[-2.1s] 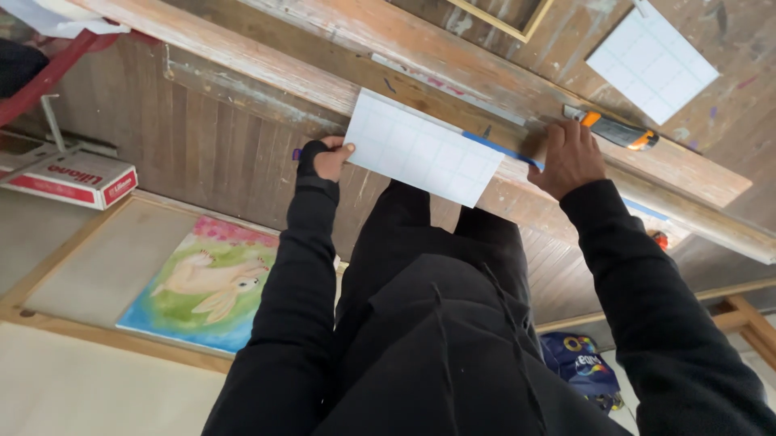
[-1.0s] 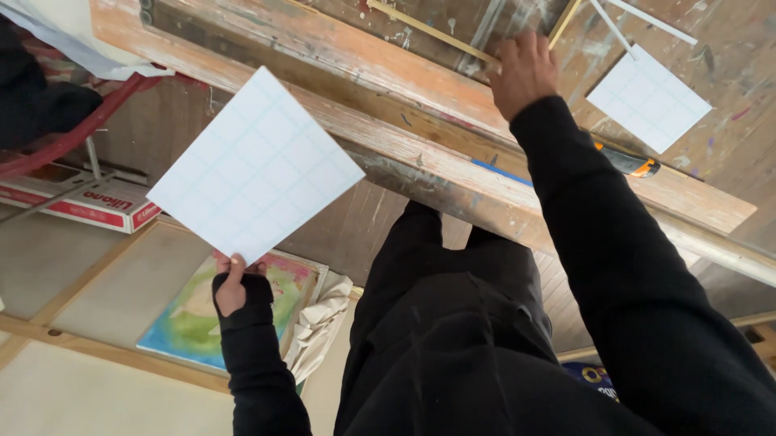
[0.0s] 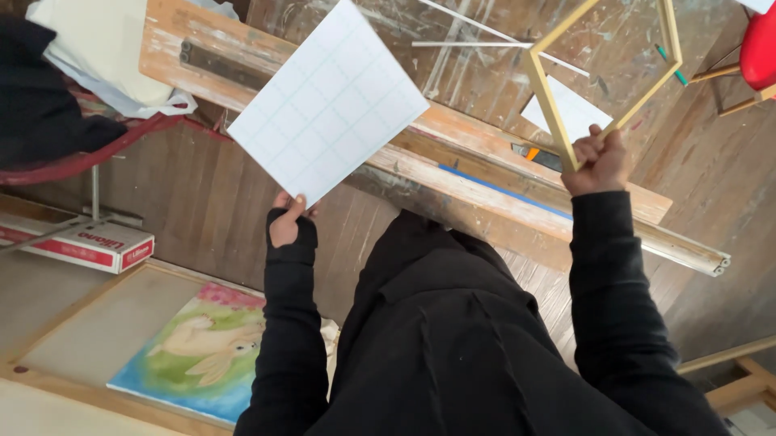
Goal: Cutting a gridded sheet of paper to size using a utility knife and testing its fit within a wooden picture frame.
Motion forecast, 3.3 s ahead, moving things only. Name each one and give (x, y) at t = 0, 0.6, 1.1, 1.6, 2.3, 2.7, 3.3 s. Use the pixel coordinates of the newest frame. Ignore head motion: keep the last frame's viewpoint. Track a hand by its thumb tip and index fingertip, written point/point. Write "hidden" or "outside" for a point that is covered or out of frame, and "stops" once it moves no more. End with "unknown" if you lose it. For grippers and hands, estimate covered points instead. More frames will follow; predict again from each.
cut gridded white sheet: (329, 103) (417, 115) (483, 128) (502, 125) (517, 155) (517, 162) (523, 163)
light wooden picture frame: (604, 67) (546, 131) (509, 128) (515, 128) (507, 192) (523, 192) (532, 180)
left hand: (298, 195)/(298, 184) (398, 215)/(392, 189) (448, 223)/(452, 205) (430, 172)/(429, 147) (432, 147)/(442, 107) (447, 174)/(419, 102) (443, 184)/(450, 155)
right hand: (623, 124)/(597, 130) (550, 178)/(522, 176) (532, 159)/(519, 155) (554, 165)/(556, 175) (591, 144)/(598, 125) (609, 158)/(620, 117) (586, 218)/(571, 183)

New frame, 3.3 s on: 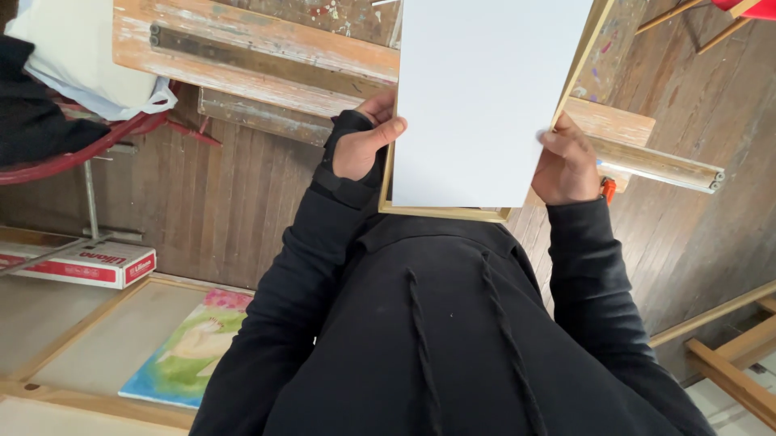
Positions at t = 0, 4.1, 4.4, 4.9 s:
cut gridded white sheet: (479, 91) (432, 106) stops
light wooden picture frame: (483, 97) (432, 108) stops
right hand: (548, 141)/(530, 107) (473, 150)/(465, 143) (471, 154)/(465, 148) (471, 157)/(465, 150)

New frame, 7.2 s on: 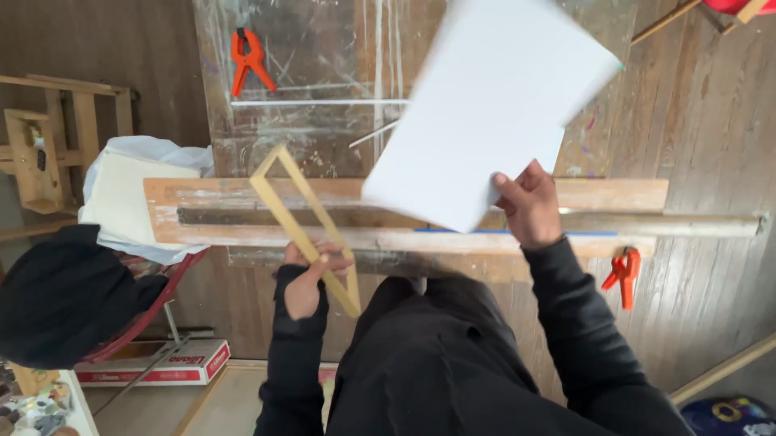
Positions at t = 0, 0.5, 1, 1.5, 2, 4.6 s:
light wooden picture frame: (307, 230) (319, 211) (319, 182) (337, 164) (341, 144) (365, 87)
thin white offcut strips: (358, 111) (358, 111) (358, 111) (383, 82) (512, 62) (733, 98)
left hand: (325, 260)/(317, 245) (340, 248)/(333, 232) (344, 231)/(337, 217) (350, 232)/(358, 219) (345, 200)/(355, 188) (423, 254)/(413, 221)

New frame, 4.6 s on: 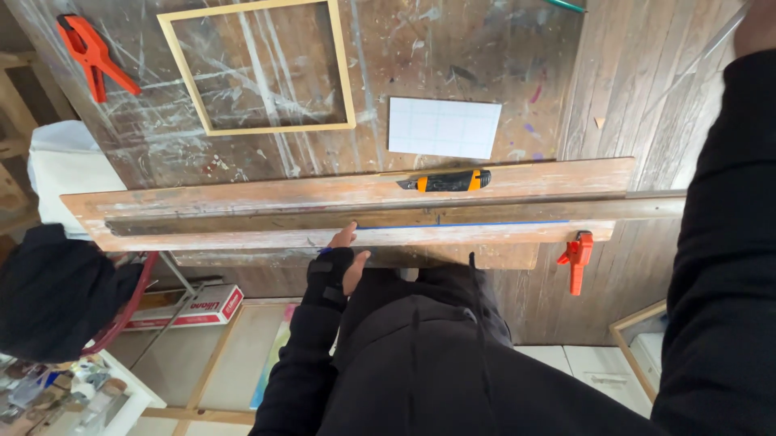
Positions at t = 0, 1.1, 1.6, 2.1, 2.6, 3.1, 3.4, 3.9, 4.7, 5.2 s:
light wooden picture frame: (262, 68) (262, 68) (262, 68) (262, 68) (271, 52) (278, 51) (275, 53) (276, 44) stops
left hand: (365, 256)/(352, 224) (353, 250)/(340, 236) (295, 228)/(266, 186) (286, 229)/(264, 190) (270, 219)/(262, 191) (259, 223)/(250, 196) (293, 200)/(280, 194) (311, 148)/(311, 169) (306, 135)/(303, 160) (306, 139)/(303, 163)
right hand: (749, 11)/outside (477, 147)/(489, 121) (495, 178)/(517, 132) (495, 174)/(520, 132) (356, 104)/(379, 99) (351, 96)/(366, 90) (348, 94)/(361, 86) (357, 64)/(372, 59) outside outside

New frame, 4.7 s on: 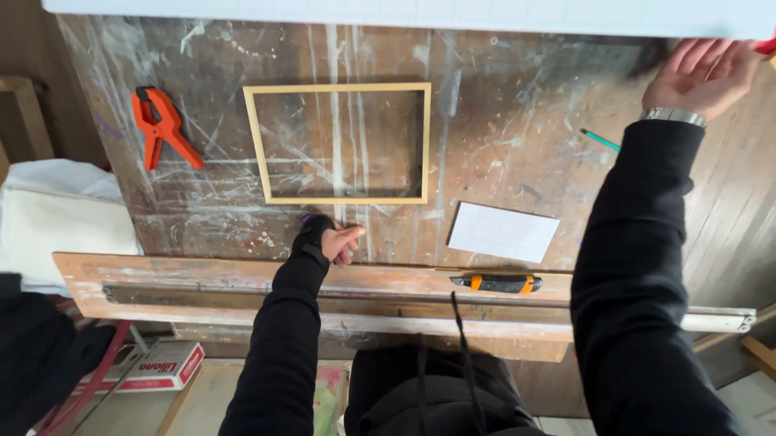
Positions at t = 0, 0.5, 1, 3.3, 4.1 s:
large gridded white board: (406, 12) (576, 22) (439, 90) hidden (376, 196)
left hand: (361, 227)/(352, 248) (360, 230)/(351, 250) (358, 232)/(351, 252) (360, 230)/(353, 249) (351, 262)/(357, 248)
right hand: (754, 51)/(741, 27) (604, 2)/(581, 3) (568, 113)/(548, 112) unknown

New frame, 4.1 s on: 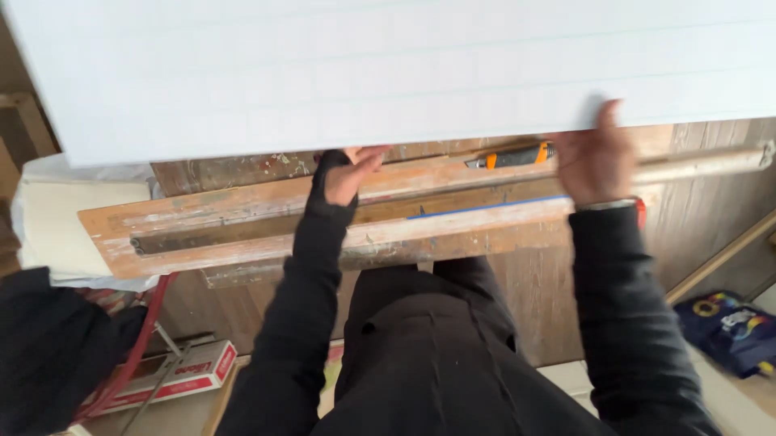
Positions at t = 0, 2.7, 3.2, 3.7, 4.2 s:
light wooden picture frame: (363, 42) (363, 42) (429, 7) (516, 4) hidden
large gridded white board: (400, 67) hidden (198, 155) (269, 132) (319, 110)
right hand: (621, 102)/(589, 99) outside (474, 53)/(480, 52) (505, 45)/(476, 61) (589, 91)/(576, 81)

